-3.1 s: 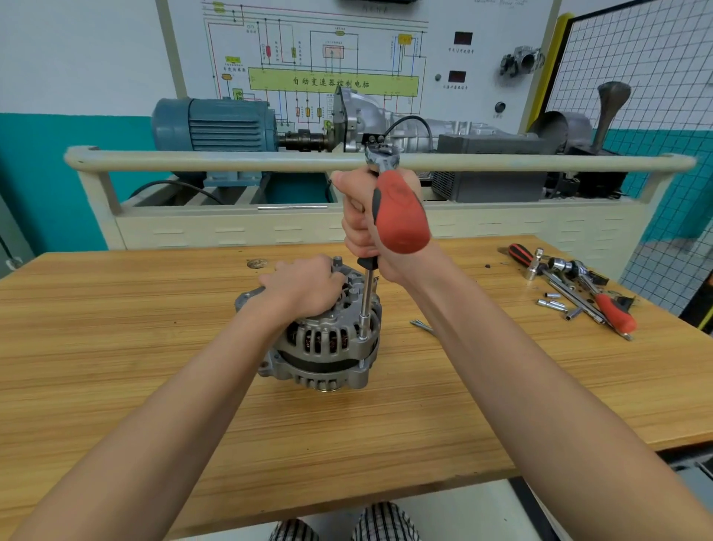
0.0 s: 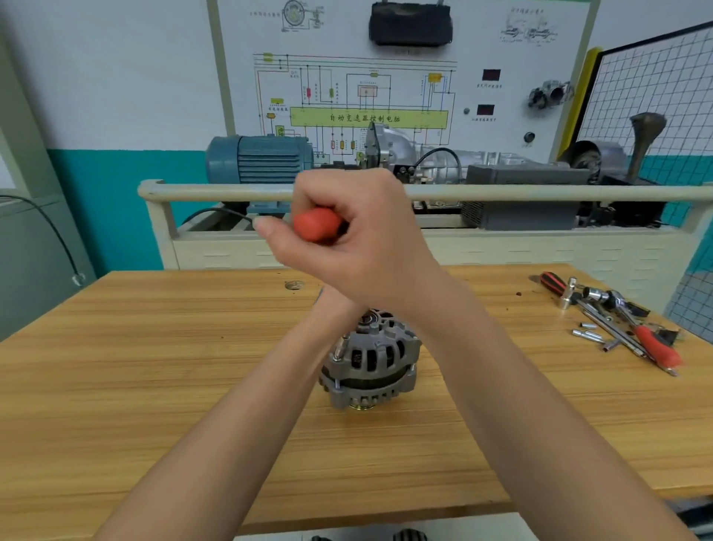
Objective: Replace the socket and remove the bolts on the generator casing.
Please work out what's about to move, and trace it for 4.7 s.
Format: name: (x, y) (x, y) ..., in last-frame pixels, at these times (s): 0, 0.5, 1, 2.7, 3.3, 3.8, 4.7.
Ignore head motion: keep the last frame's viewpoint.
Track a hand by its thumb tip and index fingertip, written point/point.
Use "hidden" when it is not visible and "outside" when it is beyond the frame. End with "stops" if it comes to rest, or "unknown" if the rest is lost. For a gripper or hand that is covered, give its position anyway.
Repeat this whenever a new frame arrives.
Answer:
red-handled ratchet with black extension driver: (325, 229) (375, 236) (363, 229) (377, 251) (454, 227) (517, 294) (523, 300)
short chrome socket: (339, 352) (332, 350) (326, 342) (382, 347) (458, 352) (531, 410) (530, 381)
right hand: (259, 209)/(312, 234) (305, 173)/(319, 176) (270, 182)/(276, 188) (313, 199)/(328, 234) (398, 197)/(396, 239) (535, 258)/(516, 246) (591, 334)/(584, 330)

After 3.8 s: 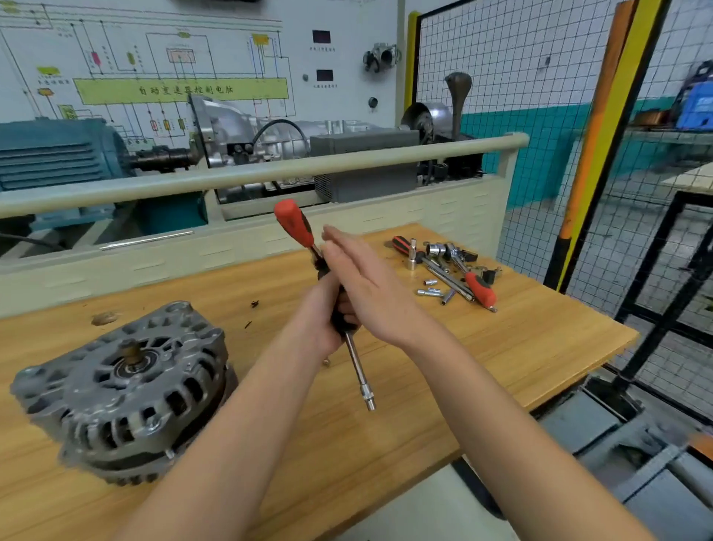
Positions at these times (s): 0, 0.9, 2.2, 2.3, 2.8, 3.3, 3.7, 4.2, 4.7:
red-handled ratchet with black extension driver: (331, 281) (362, 276) (41, 289) (42, 295) (80, 316) (59, 326) (57, 325) (71, 321) (74, 322)
short chrome socket: (369, 399) (378, 359) (63, 476) (57, 483) (79, 496) (34, 524) (50, 516) (73, 504) (76, 500)
long chrome socket: (430, 282) (429, 280) (103, 328) (98, 337) (108, 335) (117, 333) (124, 331) (123, 396) (128, 420)
left hand: (342, 281)/(336, 285) (377, 276)/(372, 274) (87, 286)/(52, 288) (89, 296)/(56, 299) (123, 317)/(109, 320) (123, 334)/(119, 317) (134, 326)/(97, 318) (108, 285)/(109, 316) (106, 290)/(109, 317)
right hand: (326, 242)/(314, 228) (434, 289)/(429, 286) (121, 338)/(91, 323) (116, 345)/(84, 334) (135, 347)/(102, 342) (137, 334)/(99, 292) (123, 332)/(103, 306) (147, 399)/(115, 374) (140, 422)/(124, 404)

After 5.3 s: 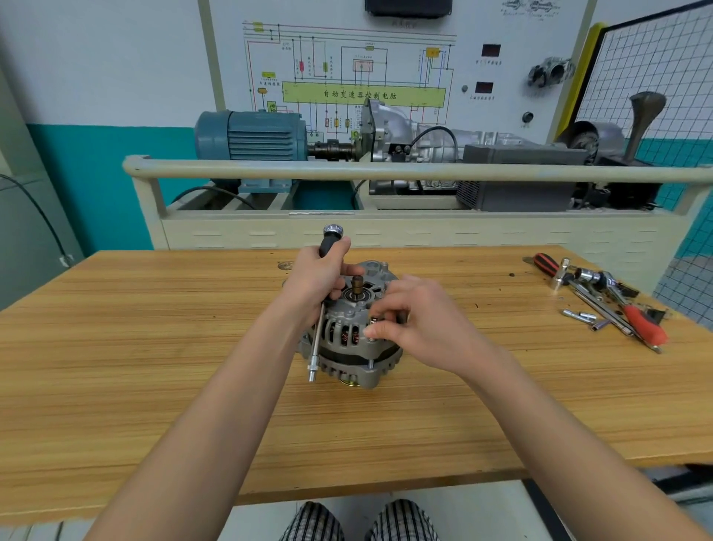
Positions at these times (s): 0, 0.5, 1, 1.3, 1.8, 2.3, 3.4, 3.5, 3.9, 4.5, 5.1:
red-handled ratchet with black extension driver: (328, 254) (328, 253) (323, 249) (320, 234) (316, 230) (324, 244) (292, 196) (286, 181) (252, 155) (257, 194) (325, 204)
short chrome socket: (313, 371) (312, 373) (321, 368) (332, 353) (337, 351) (340, 363) (350, 311) hidden hidden hidden (434, 352)
left hand: (349, 236)/(349, 257) (347, 238)/(350, 256) (341, 232)/(344, 248) (335, 213)/(334, 231) (330, 208)/(330, 226) (337, 222)/(339, 241) (300, 154)/(299, 180) (288, 129)/(293, 158) (251, 97)/(252, 138) (258, 150)/(255, 181) (327, 168)/(334, 196)
right hand: (357, 328)/(362, 317) (363, 330)/(359, 317) (366, 337)/(357, 315) (365, 337)/(357, 318) (364, 334)/(368, 316) (361, 333)/(373, 319) (352, 266)/(343, 279) (317, 273)/(323, 309) (315, 239)/(334, 285) (423, 289)/(413, 301) (429, 354)/(435, 342)

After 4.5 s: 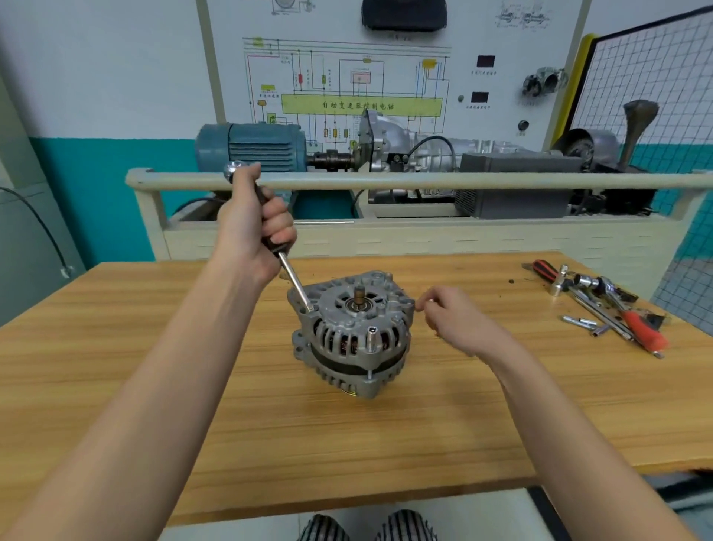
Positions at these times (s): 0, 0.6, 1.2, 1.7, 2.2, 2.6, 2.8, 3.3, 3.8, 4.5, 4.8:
red-handled ratchet with black extension driver: (260, 209) (327, 217) (370, 214) (365, 211) (357, 216) (347, 220) (348, 218) (374, 222) (370, 224) (356, 217) (351, 222)
long chrome socket: (372, 339) (372, 339) (371, 342) (365, 342) (351, 341) (357, 342) (360, 344) (356, 342) (360, 344) (345, 342) (357, 341)
left hand: (261, 165)/(259, 195) (328, 182)/(336, 210) (380, 183)/(384, 215) (407, 226)/(367, 229) (399, 236)/(374, 255) (348, 238)/(378, 258) (360, 237)/(372, 257) (368, 268)/(365, 295) (366, 267)/(369, 292) (378, 241)/(361, 256) (382, 243)/(368, 262)
right hand: (424, 299)/(415, 310) (431, 362)/(436, 350) (427, 235)/(408, 244) (435, 116)/(430, 146) (447, 123)/(460, 186) (431, 124)/(441, 182) (424, 131)/(420, 171) (393, 132)/(402, 199) (381, 144)/(395, 208) (486, 159)/(487, 210) (423, 169)/(449, 228)

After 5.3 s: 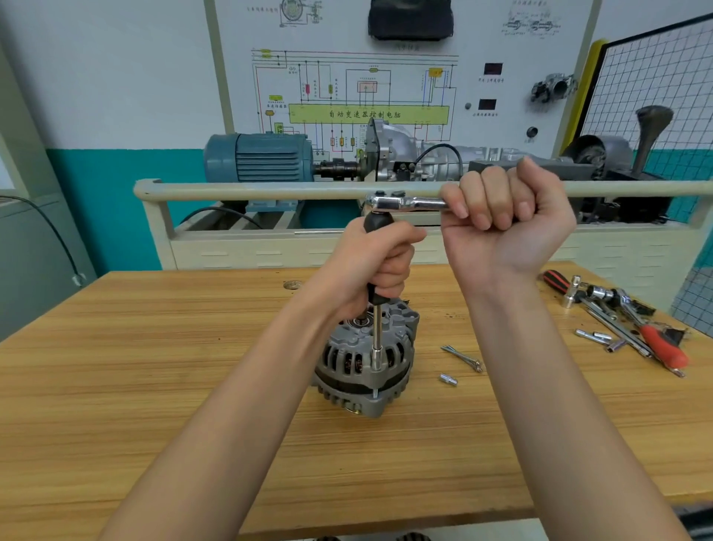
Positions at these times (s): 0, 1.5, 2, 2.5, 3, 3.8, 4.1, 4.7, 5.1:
red-handled ratchet with black extension driver: (379, 232) (367, 238) (351, 236) (350, 237) (358, 234) (390, 237) (408, 230) (372, 231) (418, 193)
long chrome socket: (378, 359) (354, 356) (343, 357) (341, 355) (326, 346) (372, 357) (389, 354) (359, 355) (358, 317)
left hand: (424, 238)/(382, 252) (384, 217)/(396, 247) (366, 290)/(370, 278) (344, 291)/(341, 290) (357, 293)/(345, 300) (337, 305)/(306, 293) (347, 294)/(310, 301) (349, 292)/(336, 302) (367, 290)/(358, 295)
right hand: (509, 166)/(526, 220) (476, 202)/(486, 262) (349, 168)/(328, 199) (347, 184)/(330, 214) (360, 185)/(347, 223) (357, 206)/(366, 248) (370, 213)/(391, 250) (334, 233)/(368, 253) (380, 176)/(405, 205)

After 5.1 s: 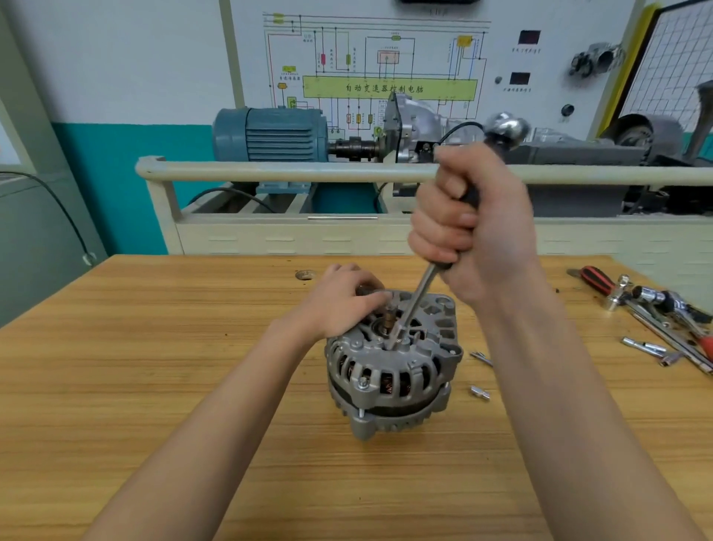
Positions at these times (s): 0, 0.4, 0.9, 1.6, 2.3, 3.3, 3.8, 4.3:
gray metal generator: (390, 364) (389, 361) (379, 358) (402, 366) (397, 381) hidden hidden (400, 384)
red-handled ratchet with black extension driver: (479, 181) (515, 186) (559, 186) (491, 228) (443, 231) (403, 235) (387, 231) (409, 240)
long chrome socket: (393, 338) (431, 334) (454, 327) (419, 377) (401, 381) (391, 384) (372, 382) (392, 385)
left hand: (393, 291)/(381, 294) (337, 284)/(346, 289) (338, 292)/(338, 317) (386, 288)/(391, 308) (393, 306)/(385, 329) unknown
right hand: (427, 156)/(463, 197) (471, 167)/(504, 203) (512, 161)/(541, 200) (446, 208)/(479, 243) (392, 230)/(429, 261) (347, 254)/(401, 266) (331, 255)/(383, 269) (359, 196)/(368, 220)

